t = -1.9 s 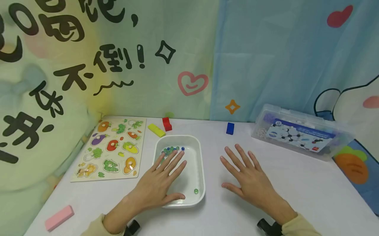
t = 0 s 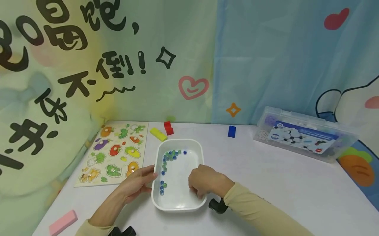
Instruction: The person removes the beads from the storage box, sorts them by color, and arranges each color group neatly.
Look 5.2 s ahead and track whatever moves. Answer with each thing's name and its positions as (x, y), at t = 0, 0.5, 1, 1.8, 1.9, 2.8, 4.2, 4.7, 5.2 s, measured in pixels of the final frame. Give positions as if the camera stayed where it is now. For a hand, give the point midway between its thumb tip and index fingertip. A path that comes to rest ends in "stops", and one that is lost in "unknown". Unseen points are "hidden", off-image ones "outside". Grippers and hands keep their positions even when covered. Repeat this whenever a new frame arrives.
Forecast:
green glass bead: (198, 172) (198, 161) (213, 147) stops
green glass bead: hidden hidden hidden hidden hidden hidden hidden (188, 140) (216, 147)
right hand: (204, 192) (203, 162) (217, 147) (217, 150) (217, 150) (205, 139) (177, 158) (193, 142) (220, 147)

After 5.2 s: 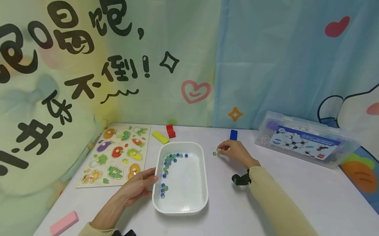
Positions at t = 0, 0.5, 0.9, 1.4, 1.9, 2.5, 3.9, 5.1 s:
green glass bead: (166, 188) (166, 188) (166, 188) (166, 188) (166, 188) (166, 188) (194, 154) (222, 153)
right hand: (221, 150) (223, 152) (222, 153) (223, 153) (218, 146) (173, 165) (199, 155) (226, 153)

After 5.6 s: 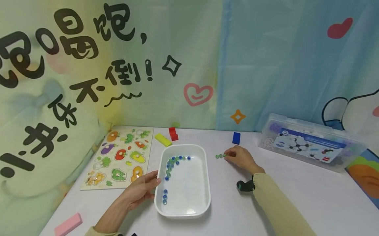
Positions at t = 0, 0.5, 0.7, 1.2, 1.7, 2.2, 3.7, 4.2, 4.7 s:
green glass bead: (169, 175) (169, 175) (169, 175) (169, 175) (169, 175) hidden (176, 161) (229, 151) (229, 156)
right hand: (229, 155) (229, 153) (226, 149) (189, 146) (177, 171) (176, 176) (182, 163) (232, 151) (234, 155)

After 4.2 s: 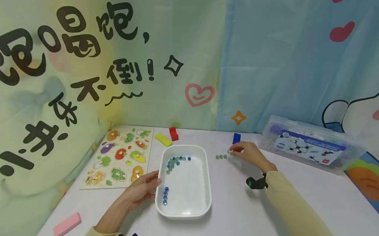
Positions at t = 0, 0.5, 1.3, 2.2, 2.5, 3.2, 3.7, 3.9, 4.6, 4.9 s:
green glass bead: (171, 170) (171, 170) (171, 170) (171, 170) (171, 170) (172, 174) (170, 168) (175, 160) (233, 153) (233, 156)
right hand: (232, 151) (234, 156) (234, 156) (182, 153) (178, 166) (177, 173) (176, 167) (181, 159) (237, 152) (237, 155)

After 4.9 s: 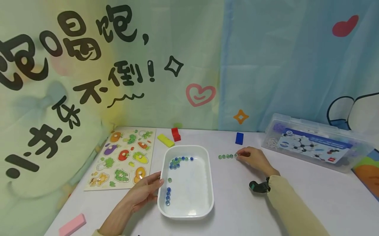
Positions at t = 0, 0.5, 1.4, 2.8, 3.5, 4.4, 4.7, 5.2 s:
green glass bead: (170, 180) (170, 180) (170, 180) (170, 180) (168, 174) (239, 150) (240, 156) (239, 155)
right hand: (240, 154) (240, 155) (224, 142) (176, 178) (176, 173) (242, 150) (244, 155) (243, 155)

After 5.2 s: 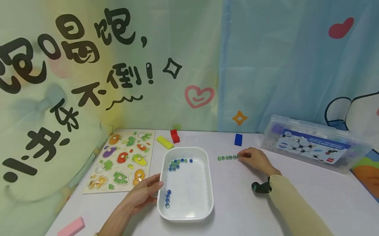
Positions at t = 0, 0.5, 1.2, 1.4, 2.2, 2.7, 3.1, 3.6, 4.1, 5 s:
green glass bead: (186, 161) (186, 161) (186, 161) (186, 161) hidden hidden (178, 163) (191, 143) (242, 147) (242, 157)
right hand: (242, 156) (241, 156) (222, 144) (203, 143) (180, 165) (181, 168) (181, 167) (197, 145) (243, 148) (245, 157)

